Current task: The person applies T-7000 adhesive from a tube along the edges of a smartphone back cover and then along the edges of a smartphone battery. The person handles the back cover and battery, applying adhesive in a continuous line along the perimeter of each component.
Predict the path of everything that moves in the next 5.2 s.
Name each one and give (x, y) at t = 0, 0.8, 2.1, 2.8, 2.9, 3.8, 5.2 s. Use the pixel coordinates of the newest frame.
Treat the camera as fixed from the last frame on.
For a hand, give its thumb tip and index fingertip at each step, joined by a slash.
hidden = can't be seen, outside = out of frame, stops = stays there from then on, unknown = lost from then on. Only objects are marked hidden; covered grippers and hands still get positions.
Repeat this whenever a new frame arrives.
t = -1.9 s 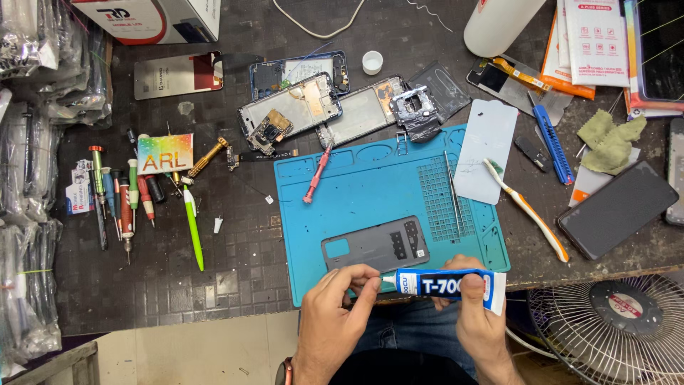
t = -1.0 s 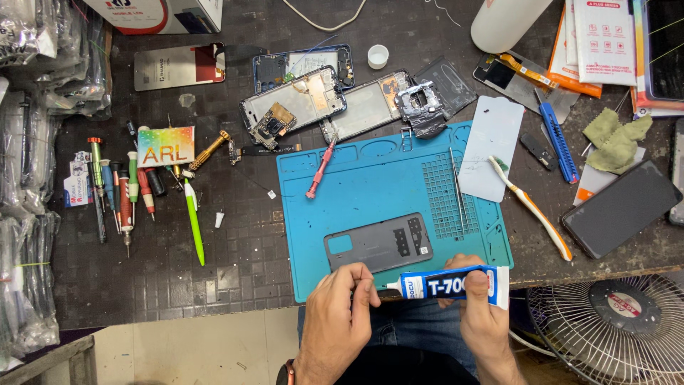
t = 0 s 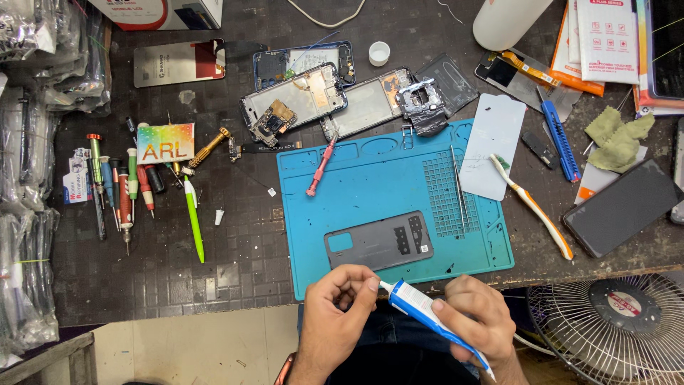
blue and white T-7000 adhesive tube: (438, 319) (432, 321) (471, 283) (451, 267) (446, 267) (417, 274) (472, 268)
dark gray smartphone back cover: (378, 243) (378, 243) (378, 243) (381, 246) (383, 249) (407, 253) (404, 252)
left hand: (373, 282)/(378, 281) (372, 281)/(377, 284) (320, 256)/(319, 251) (366, 282)/(334, 234) (368, 285)/(337, 240) (391, 294)/(358, 249) (390, 290)/(365, 247)
right hand: (455, 355)/(434, 304) (442, 357)/(429, 308) (516, 289)/(471, 268) (459, 268)/(443, 244) (455, 272)/(441, 245) (426, 277)/(420, 253) (485, 253)/(452, 249)

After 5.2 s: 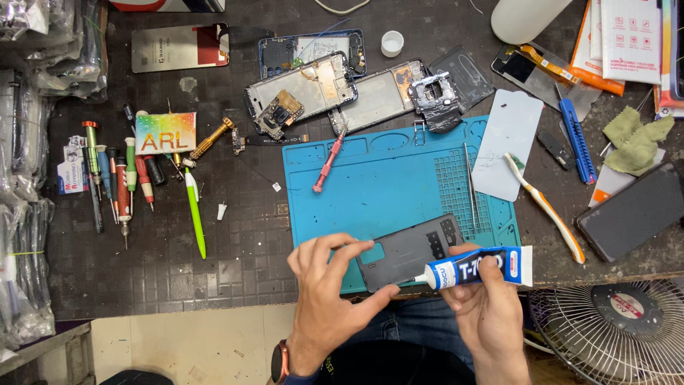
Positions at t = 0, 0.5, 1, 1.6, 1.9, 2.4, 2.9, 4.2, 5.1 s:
blue and white T-7000 adhesive tube: (477, 268) (486, 298) (464, 321) (432, 255) (428, 253) (437, 242) (445, 237) (458, 232) (484, 222)
left hand: (394, 291)/(369, 247) (403, 298)/(400, 294) (393, 296)/(390, 294) (377, 268)/(371, 242) stops
right hand: (491, 254)/(456, 249) (503, 289)/(465, 276) (491, 333)/(452, 295) (436, 254)/(424, 236) (435, 257)/(426, 231) (444, 240)/(435, 220) (453, 240)/(447, 216) (468, 226)/(469, 211) (489, 215)/(490, 207)

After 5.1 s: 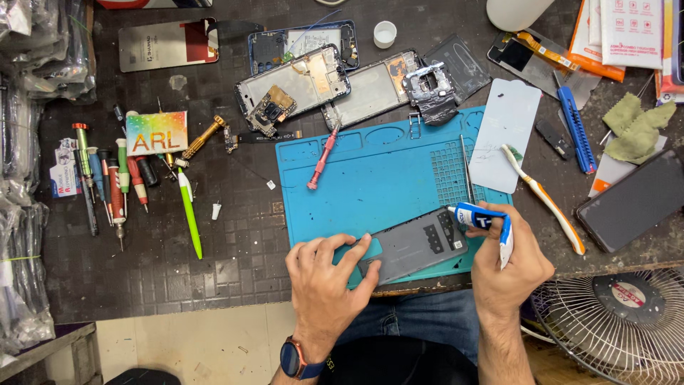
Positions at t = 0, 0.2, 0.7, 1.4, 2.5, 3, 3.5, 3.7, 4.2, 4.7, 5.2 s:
blue and white T-7000 adhesive tube: (485, 220) (485, 221) (512, 237) (449, 250) (414, 255) (402, 255) (395, 254) (395, 254) (455, 250) (406, 227) (402, 228)
left hand: (375, 264)/(367, 240) (374, 264)/(365, 240) (375, 262)/(363, 238) (376, 294)/(342, 242) (375, 294)/(353, 244) (374, 293)/(352, 245) (373, 293)/(353, 245) (373, 295)/(353, 244) (368, 293)/(360, 238) (368, 288)/(361, 231) (368, 287)/(360, 230)
right hand: (491, 213)/(491, 204) (493, 214)/(494, 204) (554, 243)/(503, 213) (468, 246)/(444, 230) (424, 253)/(421, 237) (413, 253)/(410, 239) (407, 252)/(403, 239) (407, 253)/(403, 237) (464, 243)/(446, 231) (415, 220)/(399, 212) (410, 220)/(395, 214)

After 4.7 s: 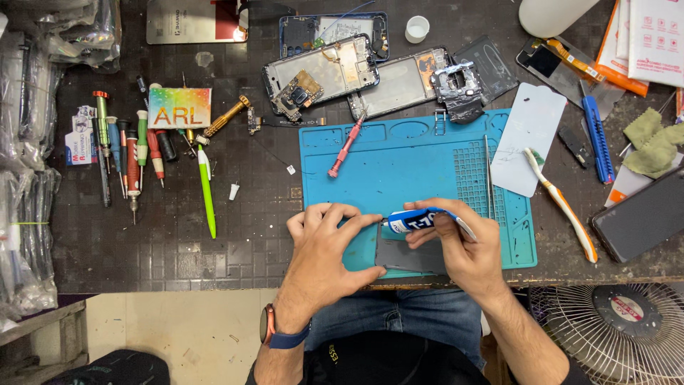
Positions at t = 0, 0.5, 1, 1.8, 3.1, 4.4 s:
blue and white T-7000 adhesive tube: (425, 219) (421, 220) (420, 224) (415, 235) (458, 253) (623, 309)
dark gray smartphone back cover: (430, 248) (428, 246) (428, 246) (428, 246) (430, 249) (407, 247)
left hand: (381, 278)/(379, 220) (381, 276)/(378, 219) (382, 277)/(379, 220) (383, 276)/(380, 218) (384, 278)/(381, 221) (393, 244)/(422, 209)
right hand: (436, 213)/(419, 204) (429, 213)/(414, 206) (431, 215)/(417, 207) (429, 233)/(410, 217) (473, 243)/(457, 235) (627, 302)/(621, 296)

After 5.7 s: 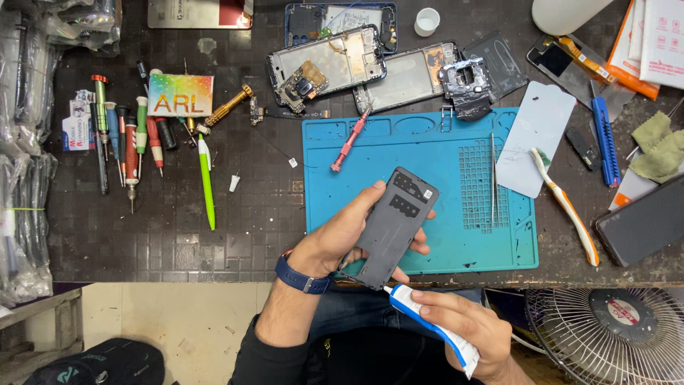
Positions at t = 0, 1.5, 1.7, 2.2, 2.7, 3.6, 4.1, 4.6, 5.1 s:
blue and white T-7000 adhesive tube: (432, 323) (443, 282) (457, 270) (470, 262) (478, 260) (503, 244) (513, 241) (560, 251) (503, 213)
dark gray smartphone back cover: (390, 227) (407, 212) (408, 213) (408, 219) (408, 221) (407, 224) (408, 225) (409, 227) (414, 247)
left hand: (380, 182)/(429, 212) (407, 167)/(443, 201) (408, 171)/(443, 205) (413, 180)/(447, 205) (417, 182)/(443, 216) (418, 187)/(448, 209) (420, 188)/(449, 210) (418, 192)/(448, 214) (418, 204)/(442, 213)
right hand: (430, 316)/(426, 306) (449, 277)/(445, 265) (466, 270)/(457, 256) (481, 263)/(471, 248) (491, 255)/(482, 241) (508, 240)/(511, 228) (523, 237)/(524, 227) (570, 253)/(564, 236) (537, 202)/(500, 203)

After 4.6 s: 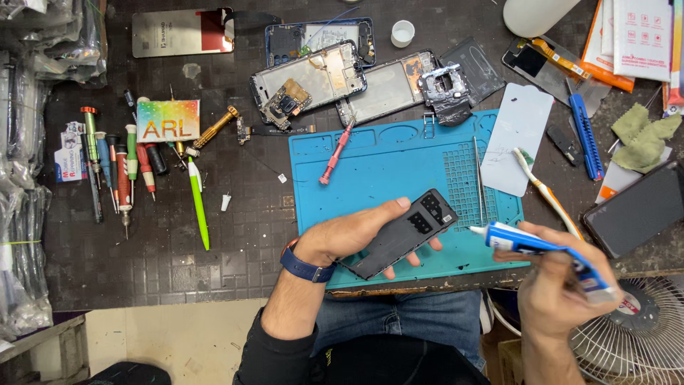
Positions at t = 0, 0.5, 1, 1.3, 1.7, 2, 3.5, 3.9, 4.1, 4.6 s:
blue and white T-7000 adhesive tube: (543, 249) (484, 216) (521, 190) (488, 199) (502, 223) (522, 231) (432, 277) (427, 285) (434, 283) (446, 277)
dark gray smartphone back cover: (398, 235) (402, 256) (408, 196) (371, 197) (370, 198) (372, 198) stops
left hand: (402, 200)/(435, 220) (403, 213)/(428, 219) (408, 237)/(409, 144) (353, 174)/(392, 163) (351, 177)/(394, 169) (357, 180)/(399, 171) (358, 176)/(408, 176) (358, 178)/(402, 175) (361, 180)/(398, 176) (364, 180)/(400, 177)
right hand: (552, 251)/(545, 235) (516, 203)/(480, 207) (538, 189)/(520, 166) (547, 219)/(483, 178) (554, 221)/(507, 218) (561, 222)/(518, 216) (453, 270)/(436, 260) (446, 282)/(437, 272) (453, 280)/(445, 273) (460, 276)/(455, 268)

